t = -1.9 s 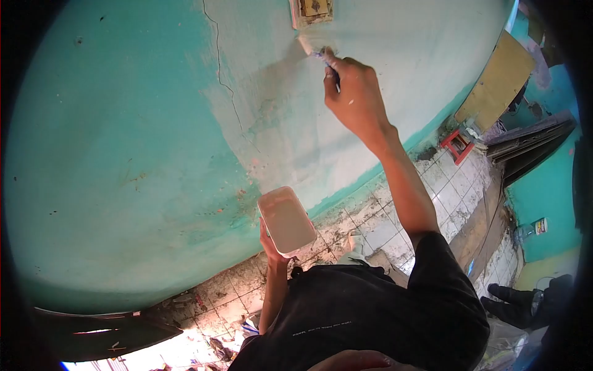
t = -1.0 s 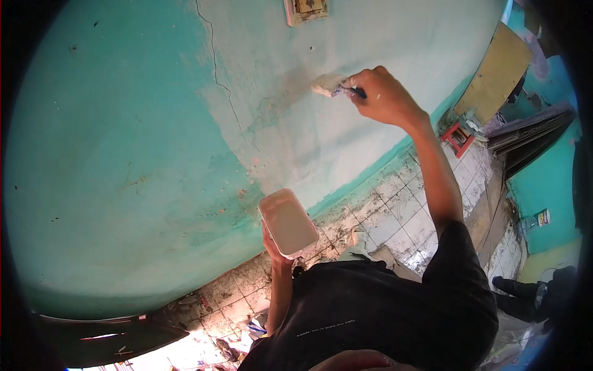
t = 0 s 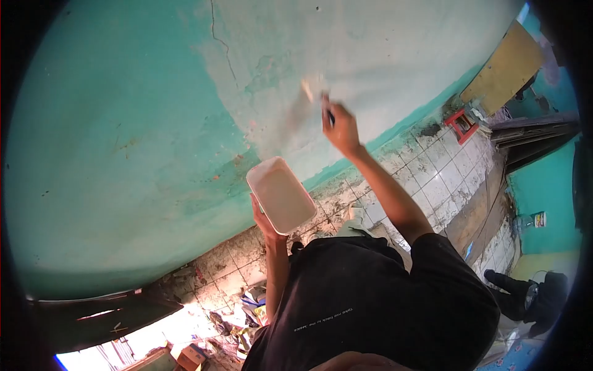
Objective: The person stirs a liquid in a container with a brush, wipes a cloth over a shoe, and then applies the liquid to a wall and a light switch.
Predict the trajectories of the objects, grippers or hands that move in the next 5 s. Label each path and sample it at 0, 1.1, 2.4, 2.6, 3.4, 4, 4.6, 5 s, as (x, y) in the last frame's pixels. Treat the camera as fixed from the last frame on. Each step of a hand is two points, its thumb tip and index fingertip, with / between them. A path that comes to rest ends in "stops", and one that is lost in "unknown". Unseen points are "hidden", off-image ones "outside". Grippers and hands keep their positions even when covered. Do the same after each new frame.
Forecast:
paintbrush with blue handle: (320, 96) (342, 30) (328, 91) (323, 122) (328, 156) (330, 156) (338, 147) (329, 159)
rectangular plastic paint container: (281, 196) (281, 203) (297, 204) (306, 213) (332, 234) (320, 247) (320, 239) (322, 240)
left hand: (254, 195)/(275, 177) (255, 202)/(278, 180) (281, 203)/(286, 182) (291, 216)/(295, 199) (311, 235)/(313, 221) (308, 245)/(311, 232) (310, 235)/(313, 224) (308, 237)/(309, 227)
right hand: (327, 112)/(325, 99) (347, 55)/(346, 67) (334, 106)/(331, 114) (327, 132)/(326, 133) (327, 160)/(328, 169) (334, 162)/(333, 165) (341, 153)/(339, 159) (333, 165)/(333, 169)

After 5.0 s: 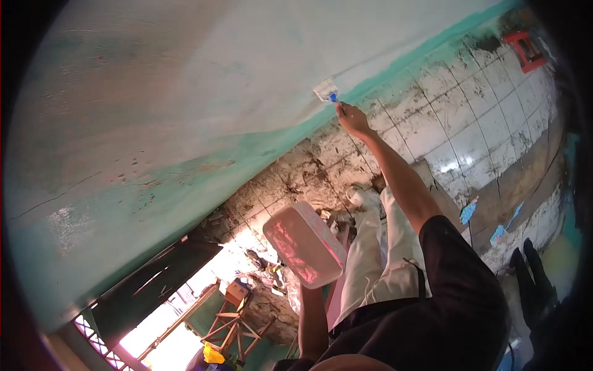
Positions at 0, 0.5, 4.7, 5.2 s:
paintbrush with blue handle: (331, 96) (323, 77) (301, 88) (236, 84)
rectangular plastic paint container: (304, 245) (312, 223) hidden (263, 289)
left hand: (283, 244)/(290, 224) (293, 226)/(298, 207) unknown
right hand: (336, 106)/(339, 109) (329, 89)/(335, 96) (300, 92)/(318, 107) (248, 116)/(272, 128)

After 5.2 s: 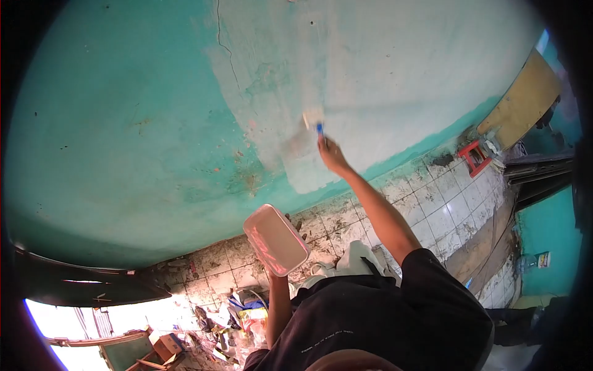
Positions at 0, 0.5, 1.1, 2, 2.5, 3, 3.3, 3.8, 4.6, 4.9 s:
paintbrush with blue handle: (318, 126) (350, 28) (331, 70) (325, 137) (322, 186) (320, 143) (332, 188) (323, 186) (328, 186) (333, 175)
rectangular plastic paint container: (276, 239) (274, 245) (283, 239) (282, 247) (287, 253) hidden hidden hidden hidden hidden
left hand: (255, 239)/(266, 219) (259, 243)/(265, 222) (260, 236)/(276, 216) (265, 245)/(275, 228) (278, 248)/(288, 239) unknown
right hand: (319, 136)/(319, 149) (369, 54)/(361, 28) (343, 94)/(339, 77) (332, 144)/(330, 137) (323, 181)/(323, 176) (321, 156)/(321, 146) (332, 193)/(334, 194) (323, 189)/(324, 191) (329, 190)/(332, 197) (330, 183)/(331, 186)

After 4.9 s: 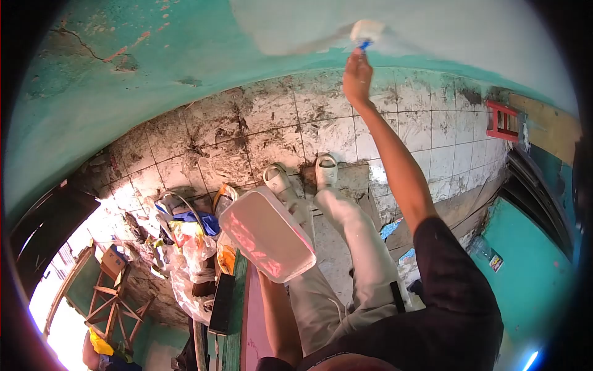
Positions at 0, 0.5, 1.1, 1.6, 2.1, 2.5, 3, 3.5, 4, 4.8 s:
paintbrush with blue handle: (365, 41) (381, 44) (364, 60) (341, 58) (323, 78) (369, 35) (338, 46) (326, 59) hidden hidden
right hand: (355, 55)/(351, 59) (364, 56)/(361, 64) (360, 73)/(360, 76) (341, 68)/(347, 76) (324, 75)/(329, 85) (353, 54)/(354, 62) (338, 52)/(342, 72) (331, 62)/(335, 70) outside/(456, 34) unknown

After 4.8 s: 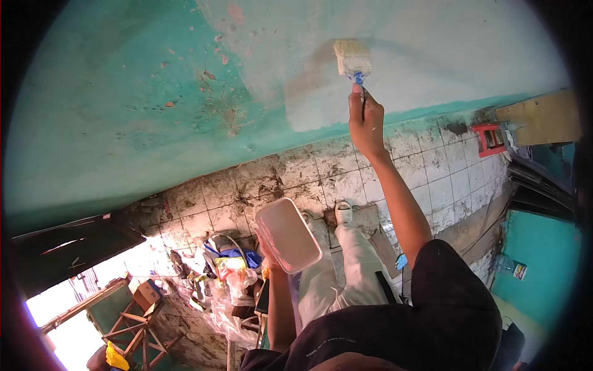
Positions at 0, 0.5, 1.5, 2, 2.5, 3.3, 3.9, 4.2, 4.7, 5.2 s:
paintbrush with blue handle: (357, 72) (336, 105) (338, 113) (322, 121) (322, 117) (322, 125) (326, 116) (323, 137) (324, 126) (317, 130)
rectangular plastic paint container: hidden hidden hidden (285, 240) (291, 238) (299, 233) (298, 230) (299, 227) (298, 224) (292, 221)
right hand: (351, 91)/(347, 102) (336, 113)/(341, 124) (333, 125)/(337, 126) (321, 128)/(329, 132) (316, 129)/(324, 125) (321, 132)/(326, 131) (323, 124)/(323, 126) (325, 138)/(326, 144) (322, 135)/(324, 141) (319, 131)/(319, 140)

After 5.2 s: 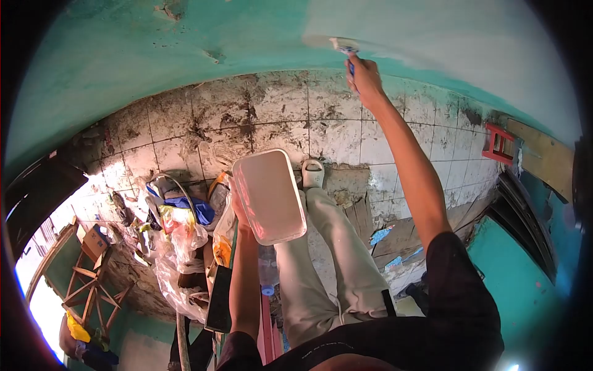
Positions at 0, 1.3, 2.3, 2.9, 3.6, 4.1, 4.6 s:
paintbrush with blue handle: (348, 50) (352, 187) (370, 59) (402, 44) (402, 48) (361, 51) (365, 58)
rectangular plastic paint container: (269, 197) (293, 144) (273, 188) hidden hidden hidden hidden
left hand: (232, 173)/(259, 159) (251, 140)/(277, 122) (249, 184)/(264, 169) unknown
right hand: (351, 53)/(348, 69) (366, 194)/(358, 200) (365, 70)/(359, 76) (383, 58)/(373, 62) (385, 62)/(375, 75) (357, 62)/(352, 81) (366, 65)/(362, 77)

